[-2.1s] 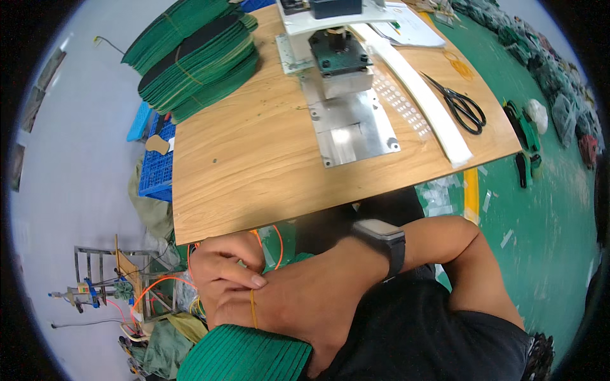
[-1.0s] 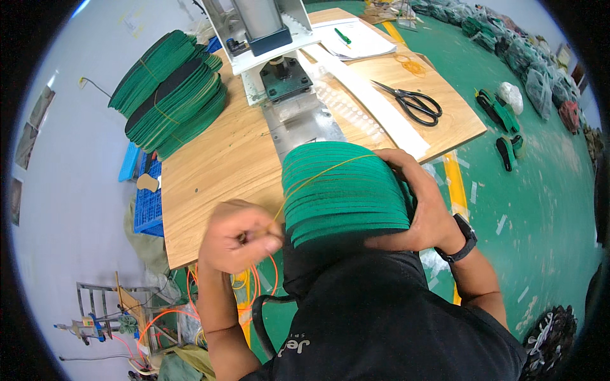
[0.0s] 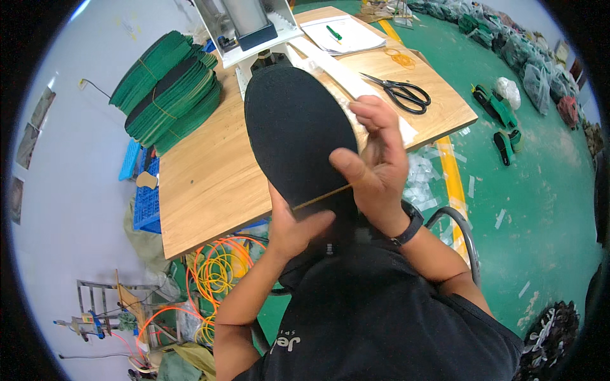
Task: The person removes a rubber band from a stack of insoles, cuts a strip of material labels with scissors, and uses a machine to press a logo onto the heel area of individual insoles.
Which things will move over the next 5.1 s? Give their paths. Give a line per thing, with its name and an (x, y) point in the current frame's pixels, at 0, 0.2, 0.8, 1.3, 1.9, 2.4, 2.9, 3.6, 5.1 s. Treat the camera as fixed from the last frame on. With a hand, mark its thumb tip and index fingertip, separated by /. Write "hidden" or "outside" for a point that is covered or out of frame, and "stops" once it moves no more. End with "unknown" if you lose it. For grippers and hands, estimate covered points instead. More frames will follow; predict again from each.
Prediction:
stack of black and green insoles with logos: (307, 162) (283, 165) (336, 168) (437, 152) hidden hidden hidden hidden hidden
yellow rubber band: (322, 197) (316, 198) (323, 210) (422, 213) hidden hidden hidden hidden hidden
banded stack of green insoles with tan underside: (168, 93) (168, 93) (168, 93) (168, 93) (168, 93) (175, 122) (196, 136) (215, 194) (194, 197)
stack of black-topped green insoles: (175, 107) (175, 107) (175, 107) (175, 107) (175, 107) (174, 100) (189, 121) (218, 175) (209, 179)
left hand: (328, 215)/(286, 163) (295, 213)/(266, 162) (297, 192)/(284, 161) (309, 201)/(320, 183) (144, 103)/(142, 95) (170, 123)/(157, 107) (202, 148)/(183, 114) (188, 186)/(161, 177) (204, 204)/(181, 185)
right hand: (325, 156)/(370, 99) (342, 166)/(355, 140) (352, 195)/(342, 154) (444, 193)/(442, 155) (447, 77)/(454, 46) (247, 181)/(248, 156) (202, 156)/(219, 144) (222, 166)/(227, 152) (231, 198)/(222, 172)

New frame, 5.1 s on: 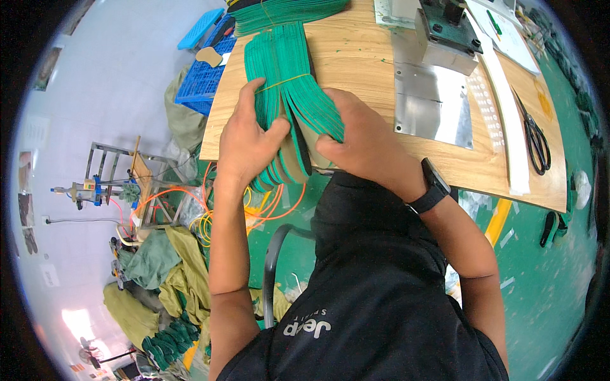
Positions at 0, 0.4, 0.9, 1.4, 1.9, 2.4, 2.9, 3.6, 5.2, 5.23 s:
banded stack of green insoles with tan underside: (270, 105) (256, 105) (256, 78) (300, 26) stops
stack of black-topped green insoles: (307, 95) (310, 92) (308, 192) (371, 107) (358, 124) (380, 121) (385, 115) (388, 124) stops
left hand: (283, 121)/(258, 83) (263, 123)/(229, 72) (249, 87)/(235, 60) (243, 24)/outside (327, 146)/(346, 100) (325, 137)/(327, 76) (324, 139)/(321, 79) (319, 143)/(312, 90) (319, 147)/(310, 90) (319, 148)/(309, 89)
right hand: (325, 134)/(327, 95) (326, 131)/(339, 102) (339, 240)/(336, 182) (413, 163)/(402, 102) (393, 153)/(383, 116) (430, 151)/(435, 103) (430, 144)/(445, 100) (441, 160)/(448, 109) (442, 166)/(468, 115) (443, 165)/(468, 116)

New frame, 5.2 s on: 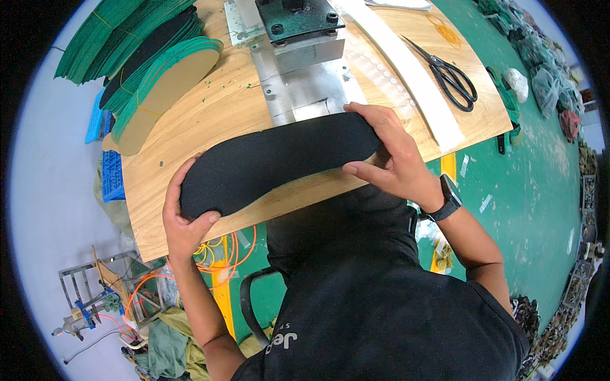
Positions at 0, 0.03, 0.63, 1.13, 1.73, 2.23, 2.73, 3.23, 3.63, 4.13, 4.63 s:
stack of black-topped green insoles: (276, 159) (276, 159) (275, 161) (244, 102) stops
clear strip of logo labels: (383, 82) (383, 82) (383, 82) (383, 82) (346, 56) (360, 98) (373, 182) (350, 183) (353, 170) (342, 185) (350, 191)
black scissors: (448, 77) (448, 77) (448, 77) (448, 77) (448, 77) (448, 77) (448, 77) (441, 74) (443, 192) (404, 222) (398, 223)
left hand: (223, 217)/(192, 161) (224, 218)/(191, 161) (228, 220)/(168, 160) (205, 157)/(160, 107) (181, 163)/(147, 129) (306, 150)/(315, 139) (374, 145)/(375, 140) (344, 157)/(349, 149) (347, 164)/(350, 151) (342, 158)/(343, 149) (357, 160)/(354, 158)
right hand: (352, 170)/(356, 104) (352, 169)/(357, 105) (359, 167)/(367, 108) (313, 94)/(326, 58) (338, 79)/(350, 52) (366, 69)/(377, 86) (389, 232)/(392, 228) (451, 84)/(454, 74) (442, 213)/(437, 189) (409, 258)/(396, 223) (397, 258)/(391, 221)

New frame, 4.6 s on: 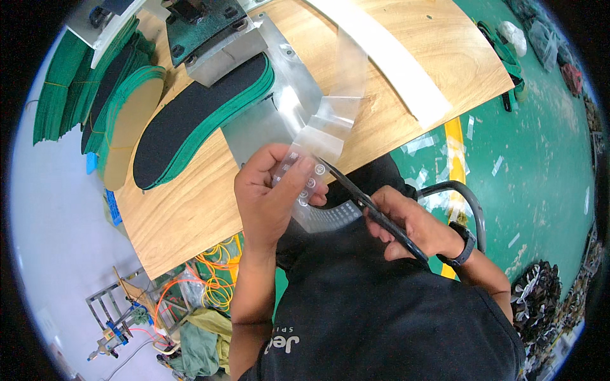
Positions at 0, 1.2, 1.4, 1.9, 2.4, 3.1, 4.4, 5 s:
clear strip of logo labels: (307, 195) (411, 237) (370, 212) (268, 172) (264, 125) (261, 126) (270, 126) (270, 134)
black scissors: (379, 215) (442, 31) (427, 12) (432, 17) stops
left hand: (306, 161)/(306, 158) (396, 225)/(397, 216) (354, 206)/(365, 198) (230, 148)/(247, 135) (217, 125)/(191, 81) (216, 120)/(194, 84) (164, 125)/(163, 128) (177, 123)/(179, 108)
right hand: (377, 259)/(372, 214) (444, 39)/(454, 34) (430, 15)/(439, 8) (274, 178)/(293, 183) (254, 88)/(254, 108) (253, 86)/(251, 104) (263, 86)/(260, 105) (258, 84)/(260, 107)

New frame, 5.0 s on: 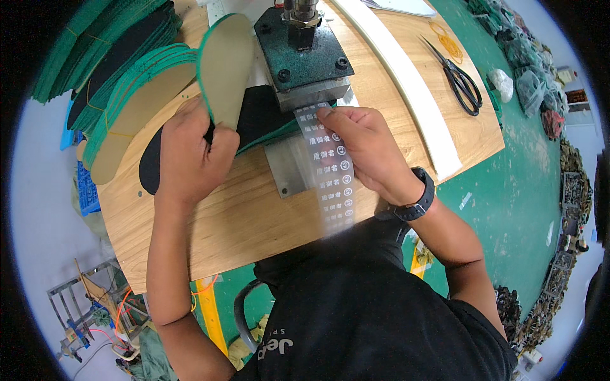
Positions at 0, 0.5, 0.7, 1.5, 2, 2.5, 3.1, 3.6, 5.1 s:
stack of black-topped green insoles: (240, 119) (239, 120) (234, 122) (237, 126) (245, 118) (232, 126) (243, 121) (239, 123) (231, 129)
clear strip of logo labels: (329, 167) (330, 166) (365, 166) (330, 170) (329, 170) (327, 164) (329, 173) (358, 171) (341, 175)
left hand: (220, 126)/(225, 108) (260, 132)/(236, 98) (247, 126)/(233, 99) (211, 113)/(206, 106) (256, 139)/(233, 103) (189, 110)/(193, 101) (239, 129)/(224, 100) (246, 128)/(227, 116) (206, 117)/(203, 115)
right hand: (322, 111)/(316, 135) (332, 113)/(324, 134) (375, 121)/(362, 130) (324, 115)/(318, 137) (334, 113)/(325, 137) (325, 116)/(320, 136) (323, 112)/(321, 138) (368, 112)/(358, 121) (349, 111)/(342, 130)

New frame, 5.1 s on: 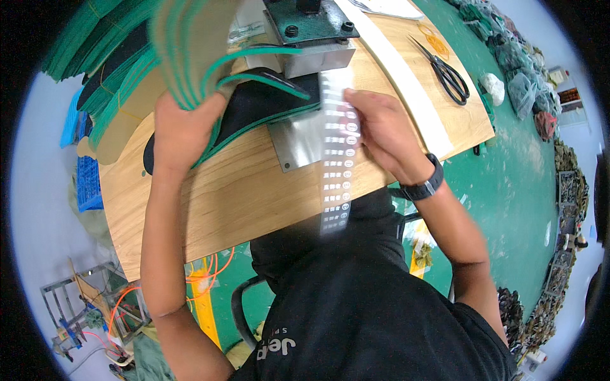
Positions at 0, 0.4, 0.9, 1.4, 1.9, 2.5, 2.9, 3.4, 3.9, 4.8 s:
stack of black-topped green insoles: (238, 107) (235, 110) (251, 103) (240, 109) (237, 109) (247, 103) (234, 113) (239, 116) (244, 104) (237, 114)
clear strip of logo labels: (338, 152) (321, 151) (322, 157) (338, 150) (323, 149) (331, 156) (326, 153) (324, 156) (332, 153) (325, 152)
left hand: (217, 94)/(213, 94) (204, 90)/(202, 92) (250, 124)/(232, 71) (210, 92)/(205, 90) (205, 96)/(198, 88) (250, 121)/(233, 76) (209, 99)/(201, 94) (214, 103)/(201, 96) (245, 123)/(224, 67) (207, 104)/(197, 92)
right hand: (345, 95)/(339, 111) (316, 99)/(318, 121) (323, 98)/(325, 125) (335, 107)/(337, 127) (316, 103)/(322, 121) (325, 109)/(329, 130) (315, 104)/(321, 124) (313, 105)/(321, 125) (329, 105)/(330, 124) (312, 108)/(324, 129)

